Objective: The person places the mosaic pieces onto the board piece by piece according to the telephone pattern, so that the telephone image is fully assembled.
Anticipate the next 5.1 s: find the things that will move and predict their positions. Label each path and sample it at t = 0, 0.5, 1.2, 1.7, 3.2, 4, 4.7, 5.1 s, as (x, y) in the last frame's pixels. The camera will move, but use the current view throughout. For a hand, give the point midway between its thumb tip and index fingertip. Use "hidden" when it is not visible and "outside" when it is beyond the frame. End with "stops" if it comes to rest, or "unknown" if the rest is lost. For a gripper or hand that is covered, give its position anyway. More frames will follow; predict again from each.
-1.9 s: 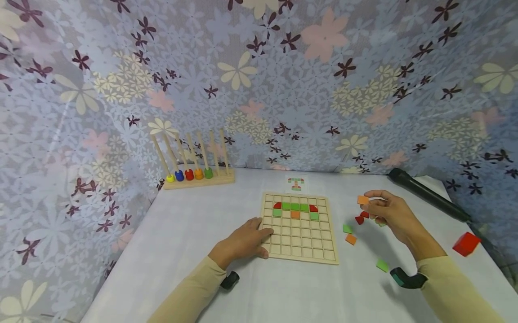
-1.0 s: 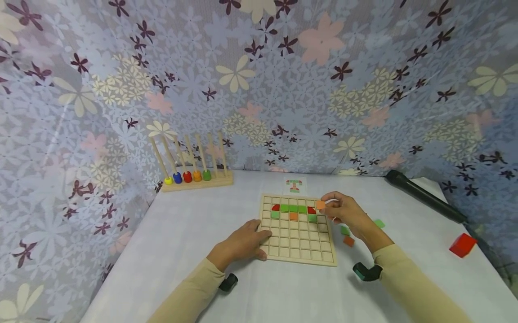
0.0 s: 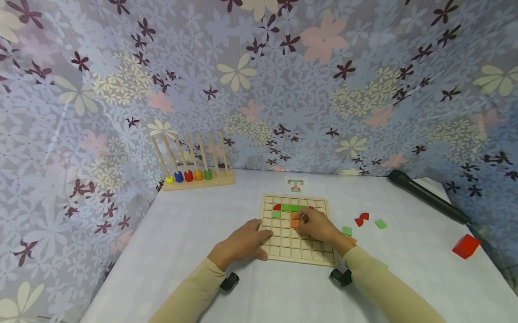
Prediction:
orange square tile: (353, 240) (353, 240) (353, 240) (353, 240) (352, 243) (358, 218) (356, 209) (347, 207)
right hand: (302, 223) (313, 220) (367, 219) (369, 231) (354, 238) (361, 215) (360, 208) (350, 206)

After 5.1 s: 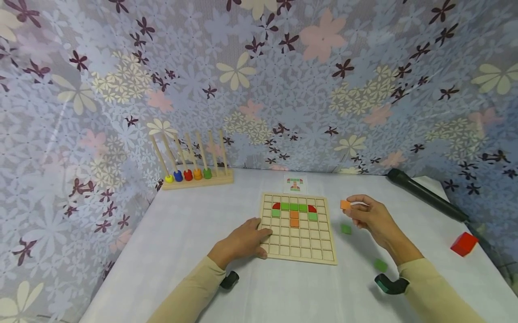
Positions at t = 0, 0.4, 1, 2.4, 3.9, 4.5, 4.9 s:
orange square tile: (346, 205) (323, 203) (300, 212) (295, 231) stops
right hand: (349, 205) (328, 203) (306, 211) (318, 219) (369, 213) (373, 209) (376, 198)

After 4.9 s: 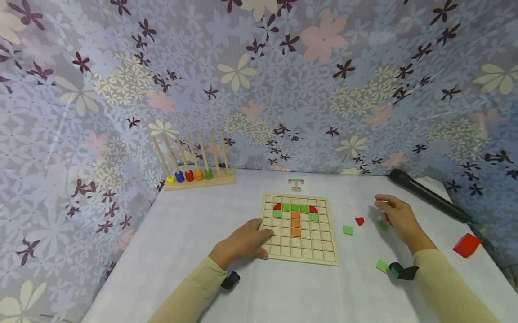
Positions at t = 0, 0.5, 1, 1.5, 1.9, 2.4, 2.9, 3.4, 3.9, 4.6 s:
red quarter-circle tile: (363, 207) (356, 200) (332, 210) (310, 227) (306, 232) stops
right hand: (377, 199) (359, 200) (336, 210) (315, 227) (313, 233) (315, 232) (351, 214) (366, 217) (363, 219) (361, 218)

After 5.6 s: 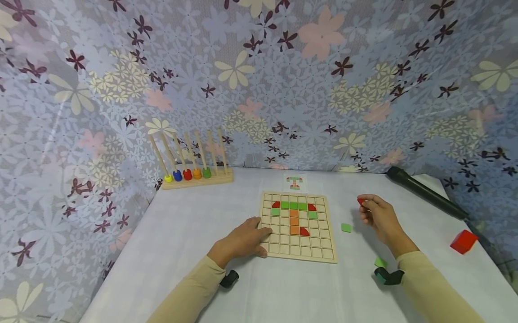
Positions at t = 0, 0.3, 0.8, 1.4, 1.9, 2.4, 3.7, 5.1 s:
red quarter-circle tile: (362, 202) (361, 198) (345, 199) (307, 208) (287, 225) (286, 229) stops
right hand: (365, 198) (361, 198) (346, 197) (311, 208) (290, 225) (292, 228) (364, 201) (382, 223)

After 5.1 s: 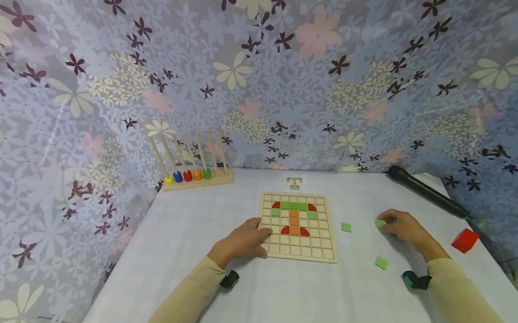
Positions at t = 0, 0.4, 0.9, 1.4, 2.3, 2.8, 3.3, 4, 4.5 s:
green square tile: (380, 223) (381, 218) (376, 209) (357, 208) (314, 229) (306, 241) stops
right hand: (383, 222) (380, 217) (377, 206) (360, 206) (319, 228) (311, 240) (318, 236) (376, 244) (379, 253)

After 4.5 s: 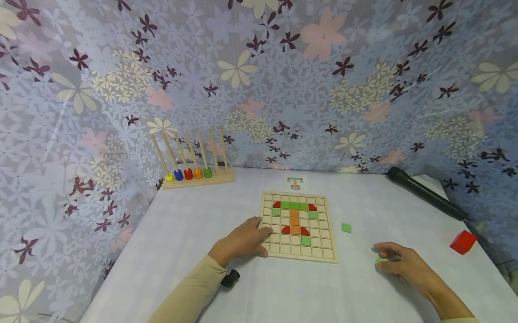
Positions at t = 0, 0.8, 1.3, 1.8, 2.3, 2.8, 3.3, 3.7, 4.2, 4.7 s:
green square tile: (380, 261) (378, 264) (380, 266) (377, 259) (359, 239) (331, 221) (303, 222) (297, 235) (296, 239) (296, 240)
right hand: (378, 254) (377, 263) (380, 267) (376, 257) (359, 236) (335, 220) (310, 222) (303, 235) (304, 239) (324, 224)

